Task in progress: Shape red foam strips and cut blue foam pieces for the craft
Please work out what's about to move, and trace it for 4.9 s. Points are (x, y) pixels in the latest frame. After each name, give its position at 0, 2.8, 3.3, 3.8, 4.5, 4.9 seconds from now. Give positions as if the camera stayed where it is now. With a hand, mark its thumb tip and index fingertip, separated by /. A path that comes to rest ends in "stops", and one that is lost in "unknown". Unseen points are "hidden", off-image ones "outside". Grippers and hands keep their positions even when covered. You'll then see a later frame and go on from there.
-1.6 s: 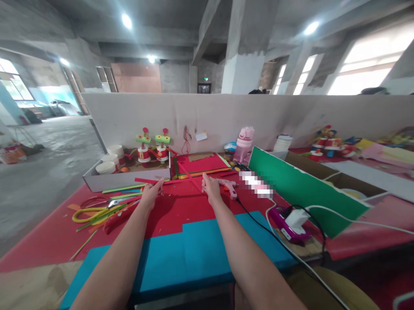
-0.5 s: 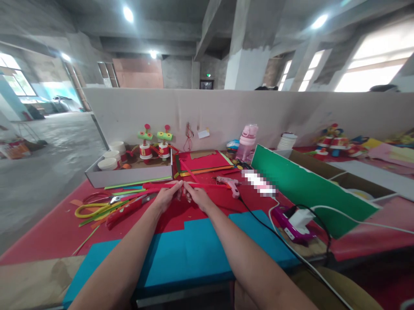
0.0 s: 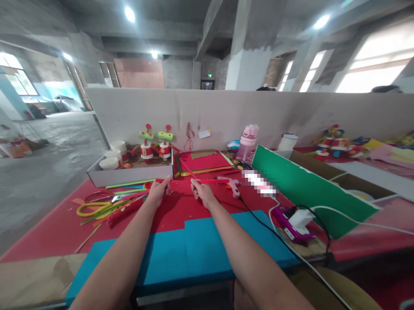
long red foam strip: (184, 183) (186, 183) (192, 187) (178, 186) (171, 182) (168, 185)
thin red foam strip: (190, 173) (191, 170) (192, 168) (190, 172) (186, 178) (177, 188)
left hand: (172, 176)/(168, 188) (160, 178)/(157, 183) (183, 194)/(184, 197) (185, 194)/(184, 195) (185, 187)/(189, 185) (188, 189)/(192, 187)
right hand: (191, 178)/(194, 189) (211, 175)/(208, 186) (210, 172)/(208, 186) (197, 179)/(196, 175) (201, 183)/(198, 186) (192, 194)/(190, 193)

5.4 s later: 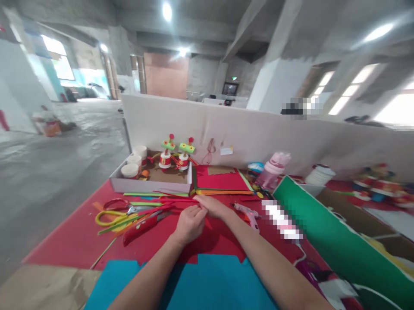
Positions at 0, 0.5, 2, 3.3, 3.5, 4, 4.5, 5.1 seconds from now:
right hand: (197, 206)/(193, 204) (218, 188)/(217, 190) (208, 182)/(207, 183) unknown

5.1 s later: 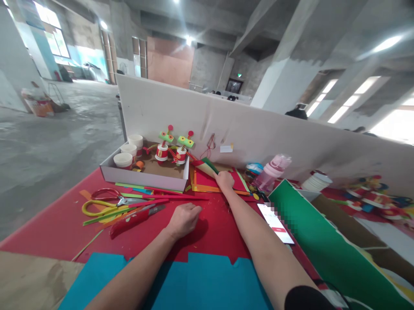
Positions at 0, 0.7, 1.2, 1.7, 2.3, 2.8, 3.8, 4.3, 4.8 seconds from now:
left hand: (196, 213)/(197, 217) (196, 213)/(197, 217) (206, 195)/(208, 191) unknown
right hand: (214, 173)/(218, 178) (210, 179)/(210, 181) (212, 177)/(211, 178) (209, 180)/(208, 181) (210, 180)/(208, 181) (210, 181)/(209, 181) (214, 176)/(216, 181) (214, 174)/(214, 177) (214, 177)/(213, 177)

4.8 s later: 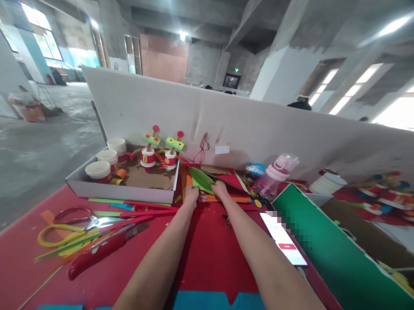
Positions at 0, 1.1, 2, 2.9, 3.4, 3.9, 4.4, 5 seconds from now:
left hand: (198, 186)/(200, 185) (191, 186)/(191, 180) (192, 183)/(194, 176) (190, 189)/(193, 185) (194, 184)/(194, 181) (200, 179)/(196, 182) (201, 182)/(195, 182) (198, 187)/(198, 182)
right hand: (209, 182)/(208, 182) (217, 179)/(220, 175) (205, 191)/(203, 184) (206, 186)/(209, 187) (208, 181)/(213, 187) (205, 189)/(210, 191) (205, 188)/(211, 191) (210, 190)/(204, 185)

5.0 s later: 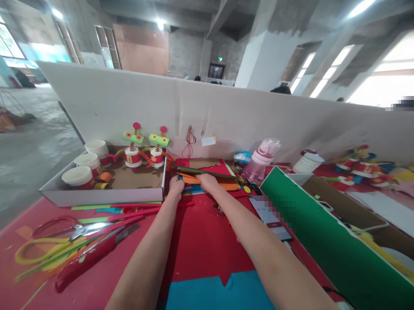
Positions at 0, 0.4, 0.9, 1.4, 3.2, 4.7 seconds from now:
blue foam sheet: (194, 189) (197, 186) (186, 204) (171, 281) (162, 273) (170, 251)
left hand: (188, 182)/(187, 176) (193, 184)/(190, 181) (180, 223)/(174, 216) outside (110, 297)/(117, 286) (149, 273)/(159, 263)
right hand: (200, 183)/(194, 178) (199, 179)/(194, 175) (196, 182)/(194, 176) (192, 248)/(186, 231) unknown

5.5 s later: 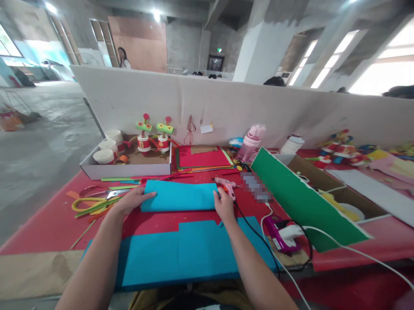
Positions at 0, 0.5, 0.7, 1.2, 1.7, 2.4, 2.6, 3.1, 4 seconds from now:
left hand: (157, 197)/(156, 197) (155, 194)/(143, 201) (154, 198)/(144, 202) (151, 199)/(149, 199) stops

